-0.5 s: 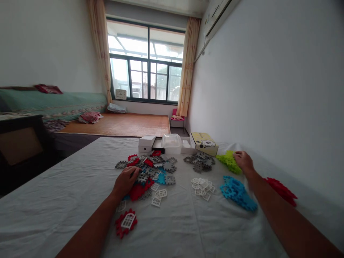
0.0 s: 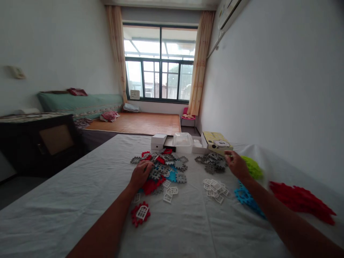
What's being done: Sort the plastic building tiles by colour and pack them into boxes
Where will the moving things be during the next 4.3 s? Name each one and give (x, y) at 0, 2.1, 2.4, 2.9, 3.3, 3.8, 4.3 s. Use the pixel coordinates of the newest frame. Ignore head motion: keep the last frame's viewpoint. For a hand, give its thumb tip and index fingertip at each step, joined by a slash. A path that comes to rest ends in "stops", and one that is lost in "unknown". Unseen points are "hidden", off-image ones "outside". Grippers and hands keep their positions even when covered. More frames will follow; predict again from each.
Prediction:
red toothed tile: hidden (284, 170) (286, 189) hidden hidden hidden hidden
left hand: (151, 163)/(154, 166) (146, 163)/(147, 164) (146, 163)/(148, 165) (146, 163)/(148, 165) (147, 163)/(148, 165) (149, 165)/(151, 169) (148, 164)/(151, 167)
right hand: (227, 157)/(225, 153) (296, 172)/(292, 173) (304, 176)/(303, 178) (253, 168)/(247, 162) (265, 179)/(260, 176) (253, 190)/(248, 183) (174, 182)/(173, 175)

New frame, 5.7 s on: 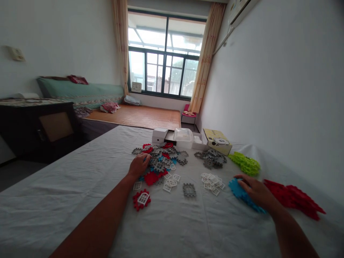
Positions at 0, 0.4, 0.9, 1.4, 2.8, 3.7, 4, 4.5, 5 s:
grey square tile: (189, 191) (189, 190) (207, 158) hidden hidden hidden hidden hidden hidden
white arched window piece: (143, 198) (143, 198) (143, 198) (143, 198) (143, 198) (160, 193) (161, 193) hidden hidden
right hand: (237, 181)/(233, 179) (200, 192)/(194, 184) (205, 154)/(204, 152) (177, 179)/(172, 179) (197, 171)/(193, 172) (162, 201)/(159, 199) (162, 200)/(159, 197) (188, 174)/(184, 173) (171, 191)/(166, 188)

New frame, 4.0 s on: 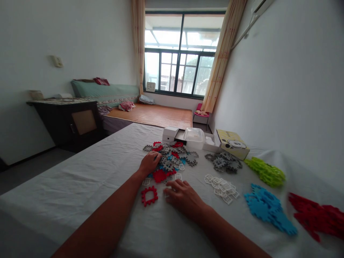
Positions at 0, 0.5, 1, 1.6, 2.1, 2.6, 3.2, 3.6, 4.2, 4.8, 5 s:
white four-pane window piece: (175, 187) (175, 187) (178, 186) (181, 189) (184, 184) hidden hidden hidden hidden hidden hidden
white window piece: (178, 176) (178, 176) (178, 176) (178, 176) (180, 181) (182, 184) (199, 175) hidden hidden hidden hidden
grey toothed tile: (167, 179) (167, 179) (167, 179) (167, 179) (167, 179) (167, 179) (167, 179) (168, 184) (197, 171) hidden hidden
right hand: (168, 198)/(166, 194) (196, 175)/(193, 174) (178, 191)/(173, 187) (193, 178)/(190, 172) (185, 185)/(177, 182) (192, 178)/(189, 173) (196, 176)/(192, 172) (172, 195)/(167, 182) (202, 168)/(200, 165) (187, 168)/(184, 166) (149, 207)/(143, 197)

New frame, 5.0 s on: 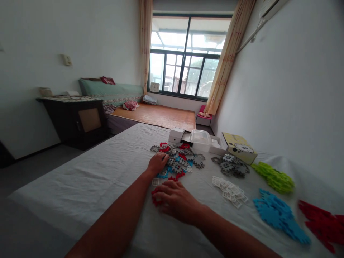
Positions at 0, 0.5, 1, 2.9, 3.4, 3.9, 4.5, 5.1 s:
red square frame tile: (158, 198) (197, 186) outside hidden hidden hidden hidden hidden
grey lattice tile: hidden hidden hidden (177, 167) (180, 170) (188, 170) (231, 167) hidden
left hand: (168, 155)/(168, 160) (168, 155)/(169, 159) (169, 155)/(169, 157) (160, 150)/(163, 154) (163, 149)/(167, 153) (161, 149)/(164, 152) (165, 152)/(166, 156) (165, 153)/(168, 157)
right hand: (161, 207)/(155, 197) (202, 184)/(197, 184) outside (266, 206)/(256, 196) (179, 177)/(175, 167) (188, 168)/(188, 164) (238, 164)/(238, 163) (178, 176)/(173, 166)

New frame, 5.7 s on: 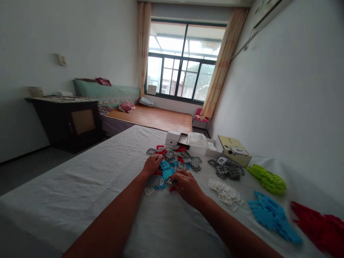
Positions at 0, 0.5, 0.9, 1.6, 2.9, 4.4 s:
grey lattice tile: (173, 179) (225, 162) (225, 162) hidden hidden hidden
right hand: (176, 185)/(172, 183) (222, 159)/(222, 158) (232, 162)/(233, 160) (199, 170)/(195, 167) (183, 191)/(181, 175) (189, 186)/(187, 181)

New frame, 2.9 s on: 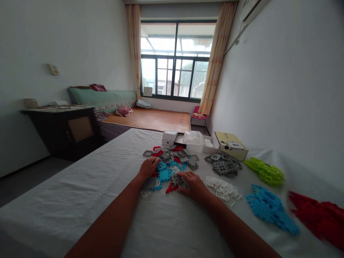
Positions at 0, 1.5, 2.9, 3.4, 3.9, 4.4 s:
right hand: (180, 191)/(177, 175) (186, 185)/(183, 180) (201, 178)/(200, 180) (181, 185)/(175, 183) (185, 180)/(179, 172) (190, 178)/(184, 177)

